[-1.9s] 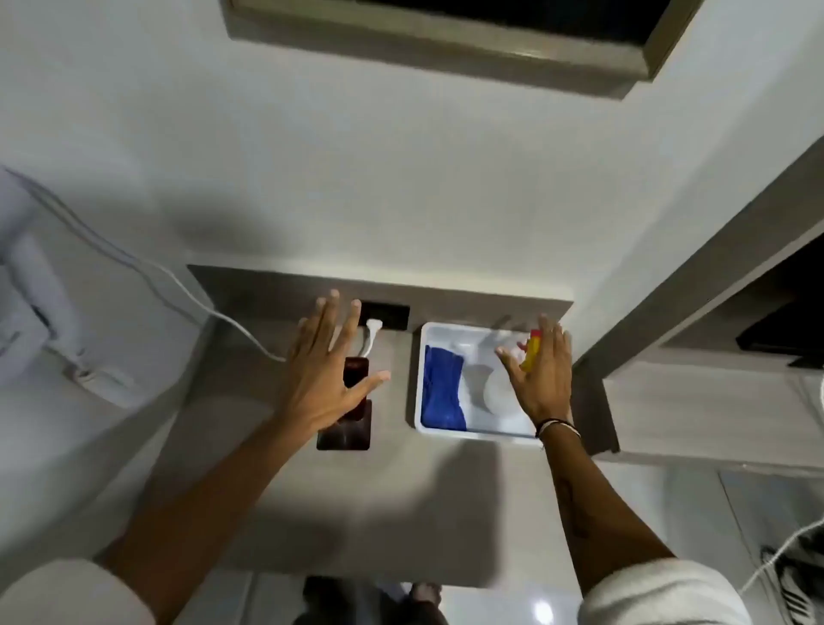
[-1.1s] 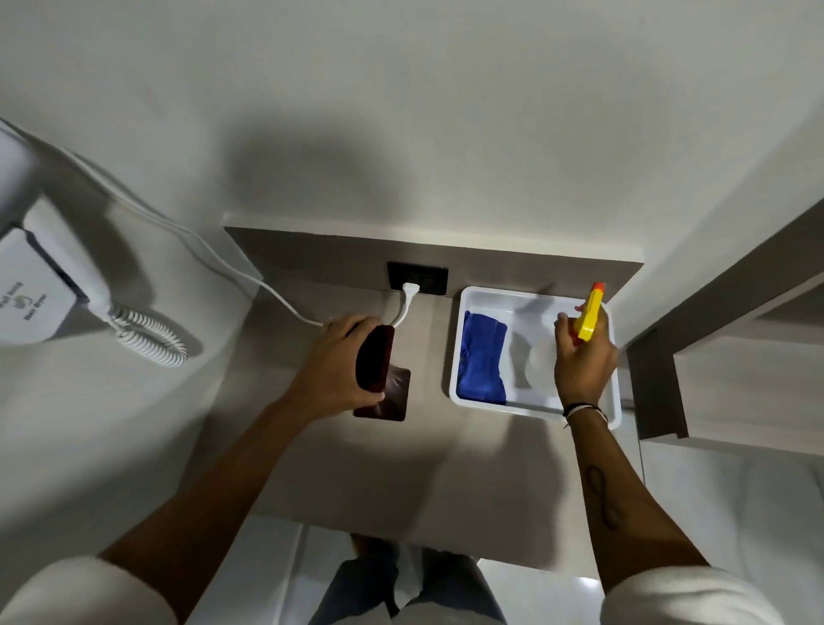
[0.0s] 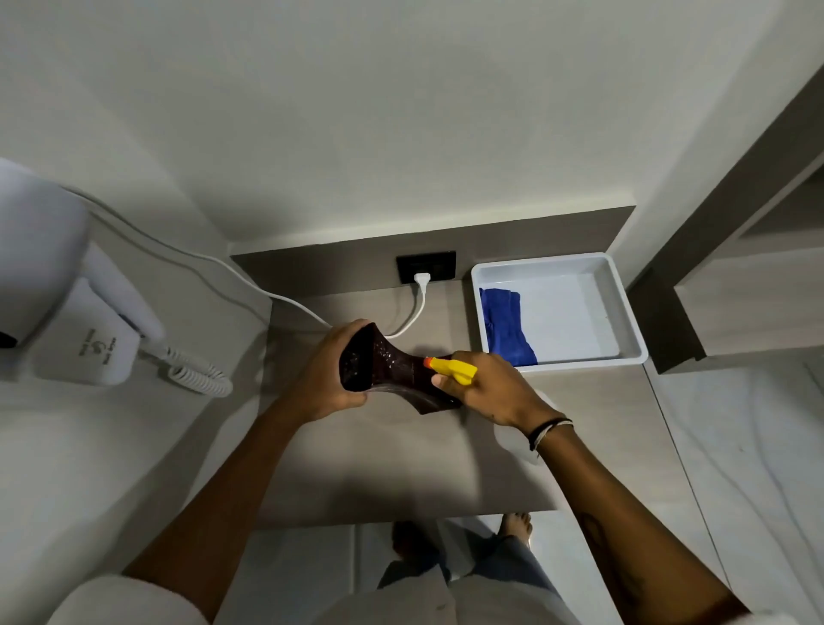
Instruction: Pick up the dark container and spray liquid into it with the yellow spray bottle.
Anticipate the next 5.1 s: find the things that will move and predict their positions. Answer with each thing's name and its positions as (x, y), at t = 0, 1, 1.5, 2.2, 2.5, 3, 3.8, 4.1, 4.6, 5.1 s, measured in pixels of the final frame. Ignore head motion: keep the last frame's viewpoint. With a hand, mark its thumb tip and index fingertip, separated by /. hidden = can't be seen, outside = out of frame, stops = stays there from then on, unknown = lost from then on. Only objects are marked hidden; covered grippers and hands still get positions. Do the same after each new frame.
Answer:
dark red glittery vase: (398, 370) (395, 371) (398, 371) (394, 371) (394, 373) (399, 376) (392, 383) (404, 381) (422, 356) (429, 353)
spray bottle with yellow trigger head: (469, 384) (466, 377) (485, 380) (467, 379) (456, 373) (492, 383) (462, 387) (508, 379) (585, 289) (582, 300)
left hand: (368, 400)/(368, 327) (380, 405)/(353, 334) (361, 407)/(353, 330) (379, 366)/(371, 332) (379, 411)/(362, 335) (372, 402)/(362, 349) (377, 348)/(350, 371) (384, 345)/(358, 365) (432, 384)/(405, 314) (435, 386)/(418, 316)
right hand: (433, 375)/(437, 374) (426, 373)/(423, 373) (449, 377)/(462, 370) (427, 377)/(427, 370) (417, 369)/(435, 368) (457, 379)/(474, 375) (426, 391)/(437, 376) (484, 383)/(501, 388) (559, 268)/(571, 246) (556, 285)/(584, 265)

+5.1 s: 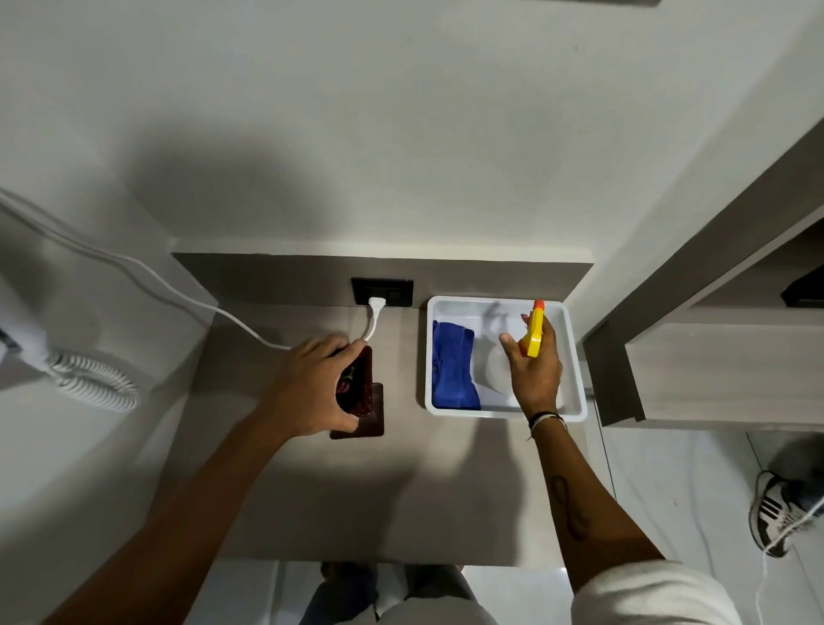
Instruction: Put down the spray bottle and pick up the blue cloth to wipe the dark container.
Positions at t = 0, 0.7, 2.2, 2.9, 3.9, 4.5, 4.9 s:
dark red glittery vase: (359, 390) (363, 389) (323, 416) (321, 428) (334, 421) (320, 424) (325, 426)
blue cloth: (453, 366) (450, 357) (292, 416) (402, 453) (293, 421) (393, 443) (400, 456)
left hand: (360, 427)/(357, 348) (365, 426)/(363, 350) (280, 463)/(275, 384) (286, 424)/(276, 381) (291, 460)/(285, 396) (289, 463)/(279, 404) (294, 462)/(276, 372)
right hand: (504, 334)/(535, 315) (435, 362)/(441, 328) (298, 481)/(286, 412) (401, 448)/(409, 401) (316, 486)/(300, 415) (398, 458)/(405, 401) (401, 452)/(405, 411)

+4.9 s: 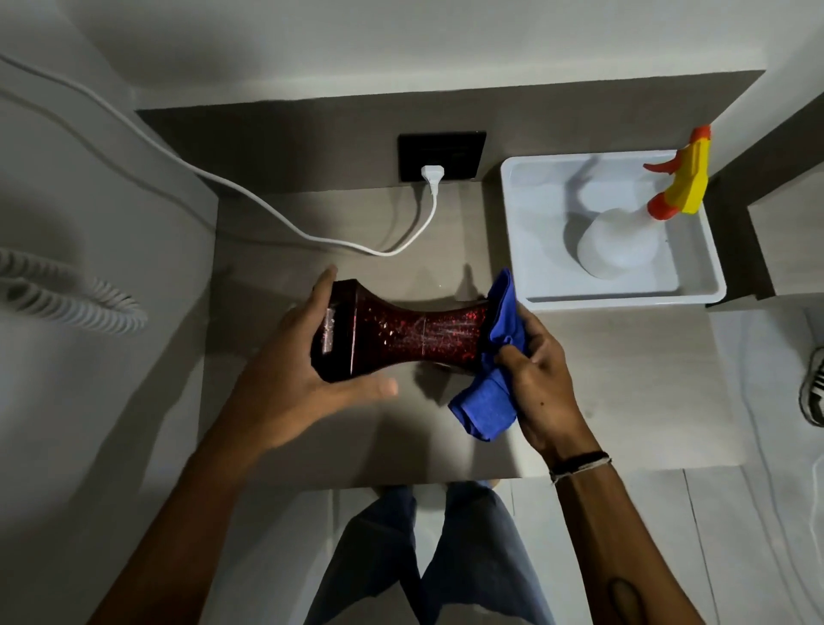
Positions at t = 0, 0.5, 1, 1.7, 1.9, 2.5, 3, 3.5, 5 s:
dark red glittery vase: (406, 334) (396, 338) (428, 334) (401, 328) (395, 330) (422, 324) (389, 329) (393, 332) (421, 293)
blue cloth: (496, 363) (451, 327) (393, 320) (487, 371) (479, 357) (369, 311) (452, 315) (478, 354) (533, 212)
left hand: (388, 382)/(332, 265) (372, 390)/(348, 308) (374, 390)/(347, 303) (359, 336)/(317, 251) (370, 384)/(335, 281) (361, 374)/(335, 289) (359, 386)/(330, 299) (375, 392)/(335, 257) (440, 352)/(394, 231)
right hand: (500, 358)/(497, 308) (473, 392)/(462, 312) (405, 395)/(399, 314) (494, 365)/(481, 317) (487, 363)/(494, 303) (406, 388)/(390, 295) (480, 383)/(468, 310) (485, 349)/(488, 293) (540, 243)/(543, 179)

